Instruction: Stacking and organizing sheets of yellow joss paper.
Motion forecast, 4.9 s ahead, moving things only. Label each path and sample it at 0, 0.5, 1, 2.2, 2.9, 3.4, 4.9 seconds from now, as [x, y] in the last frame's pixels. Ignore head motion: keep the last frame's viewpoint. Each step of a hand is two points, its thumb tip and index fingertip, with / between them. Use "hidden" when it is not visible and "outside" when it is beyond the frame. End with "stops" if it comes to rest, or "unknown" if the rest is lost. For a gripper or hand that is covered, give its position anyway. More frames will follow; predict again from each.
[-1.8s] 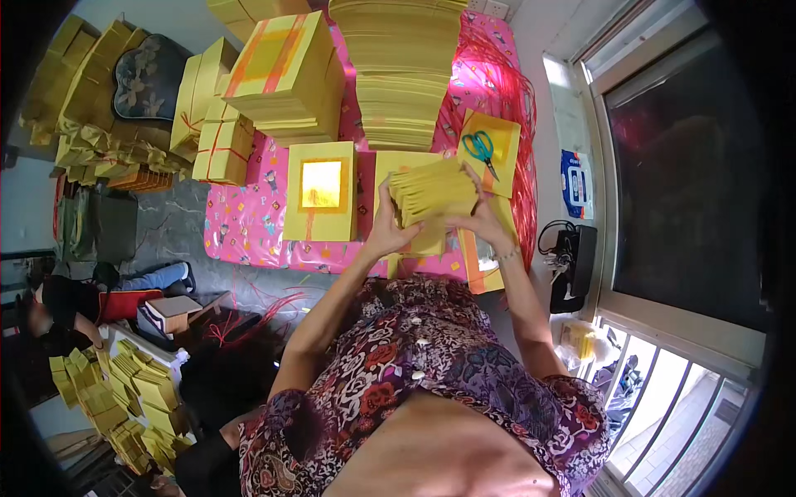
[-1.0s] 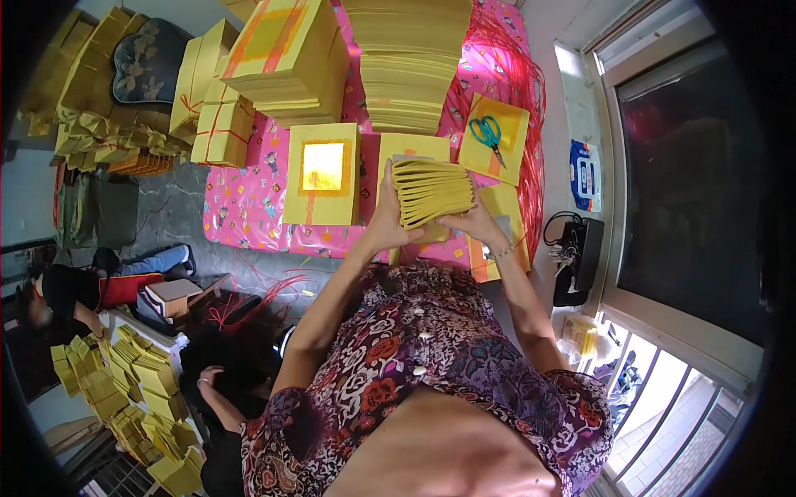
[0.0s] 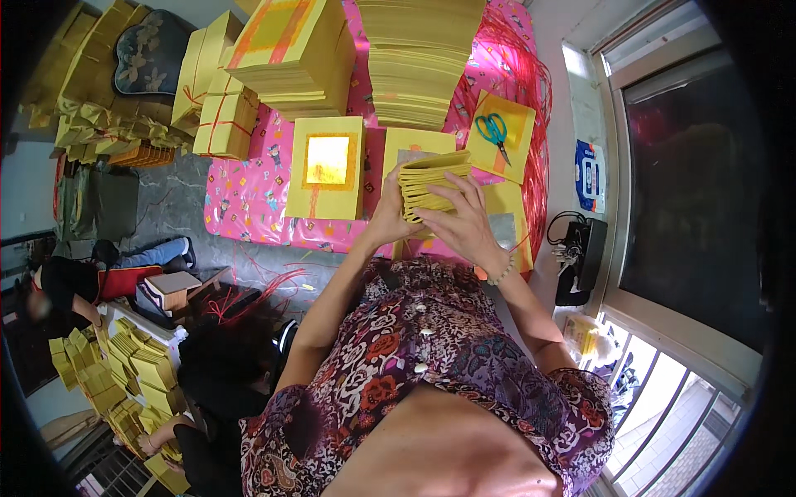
stack of folded yellow joss paper: [432, 185] [431, 184] [430, 184] [438, 185] [421, 175] [423, 175] [414, 176]
left hand: [434, 222]/[406, 163] [435, 222]/[408, 163] [434, 221]/[408, 163] [428, 212]/[411, 161] [417, 170]/[402, 167] [420, 169]/[384, 142] [325, 214]/[319, 194]
right hand: [428, 226]/[418, 211] [429, 220]/[422, 205] [426, 216]/[422, 194] [453, 170]/[450, 137] [438, 173]/[438, 163] [434, 172]/[450, 149] [441, 172]/[444, 161]

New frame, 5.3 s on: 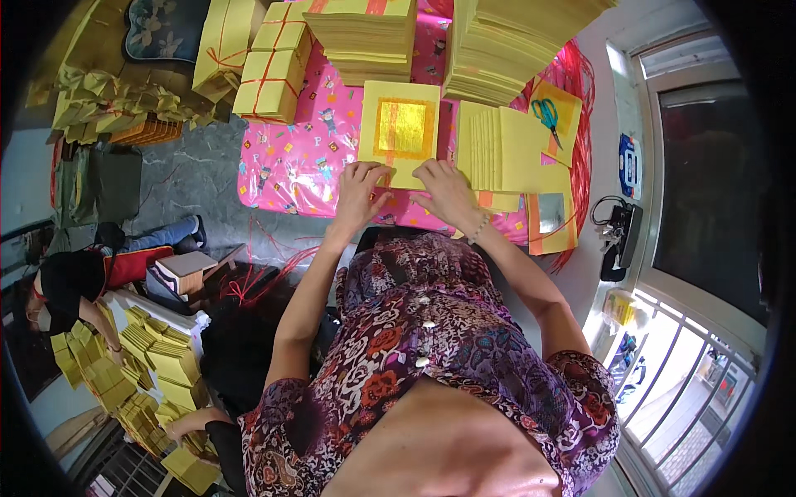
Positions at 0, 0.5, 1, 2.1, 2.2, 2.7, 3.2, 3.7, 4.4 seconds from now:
yellow joss paper with gold foil: [399, 134] [399, 134] [402, 134] [400, 116] [400, 115] [401, 117] [400, 115] stops
left hand: [386, 193]/[388, 170] [382, 187]/[382, 175] [386, 179]/[386, 175] [402, 166]/[405, 134] [409, 168]/[413, 134] unknown
right hand: [417, 197]/[419, 177] [415, 184]/[423, 181] [420, 180]/[426, 182] [424, 110]/[432, 113] [424, 105]/[432, 108] [419, 91]/[426, 90] [403, 98]/[404, 89] [401, 99]/[401, 90] [428, 123]/[437, 112]

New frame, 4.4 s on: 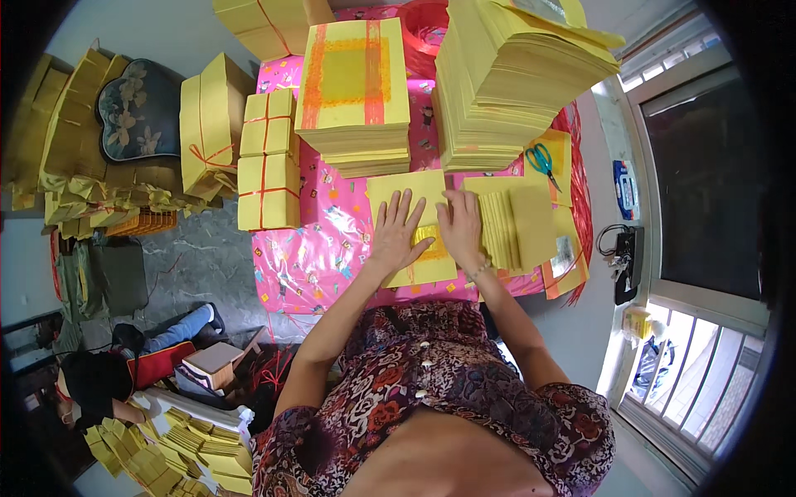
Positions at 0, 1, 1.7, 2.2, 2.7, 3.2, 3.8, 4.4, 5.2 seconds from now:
yellow joss paper with gold foil: [408, 199] [407, 201] [403, 198] [403, 189] [326, 236] [334, 248] stops
yellow joss paper with gold foil: hidden hidden hidden [407, 245] [407, 245] [407, 245] [409, 234] [410, 232] [406, 224]
left hand: [432, 240]/[422, 197] [419, 248]/[410, 200] [403, 228]/[398, 193] [384, 193]/[366, 187] [311, 258]/[304, 248] [318, 266]/[307, 257] [398, 277]/[395, 269] [399, 280]/[394, 272] [393, 258]/[383, 234]
right hand: [440, 206]/[446, 194] [427, 222]/[429, 220] [415, 226]/[420, 206] [418, 216]/[416, 200] [431, 278]/[428, 255] [431, 278]/[434, 271] [431, 270]/[436, 268] [431, 271]/[436, 269] [432, 247]/[432, 237]

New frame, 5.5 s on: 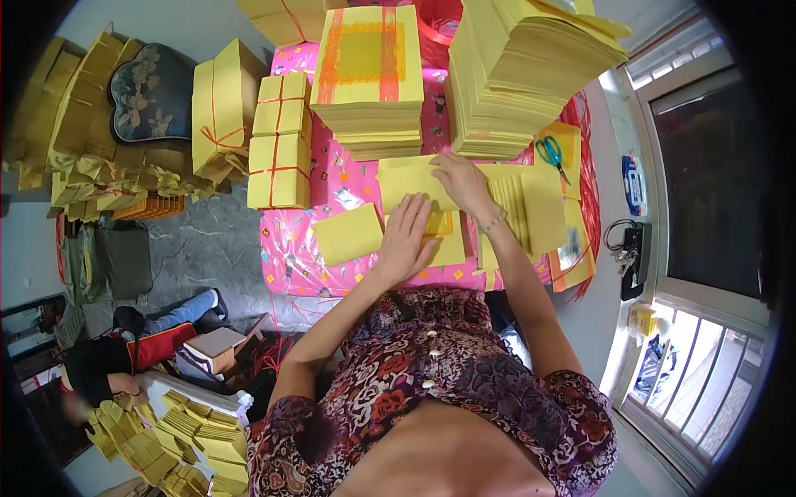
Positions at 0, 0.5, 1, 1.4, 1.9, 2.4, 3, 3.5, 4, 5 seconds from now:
right hand: [434, 172]/[437, 164] [426, 165]/[425, 153] [416, 172]/[413, 159] [416, 171]/[413, 160] [421, 177]/[420, 164] [446, 197]/[459, 189] [444, 201]/[458, 197] [443, 203]/[457, 199] [439, 202]/[450, 196] [427, 214]/[430, 195]

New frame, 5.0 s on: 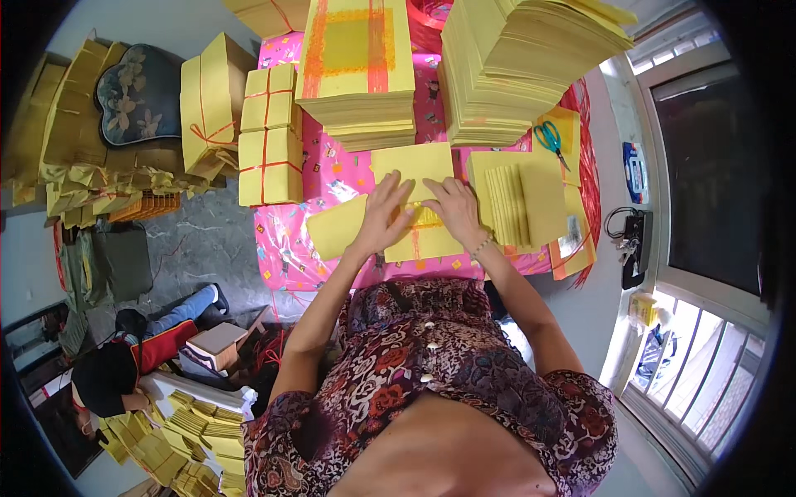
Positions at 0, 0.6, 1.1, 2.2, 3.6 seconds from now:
yellow joss paper with gold foil: [413, 173] [388, 171] [340, 225] stops
yellow joss paper with gold foil: hidden [413, 216] [413, 216] [415, 204] [411, 175]
left hand: [413, 215]/[404, 180] [366, 190]/[357, 177] [325, 243]/[322, 239] [403, 252]/[402, 244] [435, 220]/[427, 182]
right hand: [425, 202]/[428, 183] [427, 201]/[431, 182] [439, 240]/[441, 224] [436, 244]/[440, 242] [422, 146]/[426, 143]

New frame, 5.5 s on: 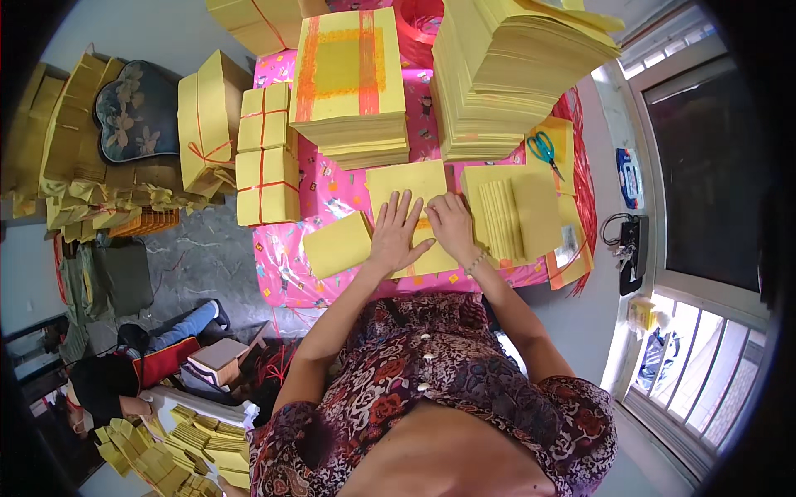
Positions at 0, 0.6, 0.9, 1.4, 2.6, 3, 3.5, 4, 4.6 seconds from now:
yellow joss paper with gold foil: [407, 191] [406, 191] [406, 191] [406, 192] [406, 190] [405, 184] [331, 235] [340, 240] [336, 241]
right hand: [428, 210]/[433, 207] [442, 209]/[451, 204] [441, 206]/[449, 204] [441, 203]/[449, 204] [421, 218]/[422, 199] [419, 215]/[418, 201] [433, 234]/[433, 222] [441, 242]/[441, 232] [437, 267]/[440, 259]

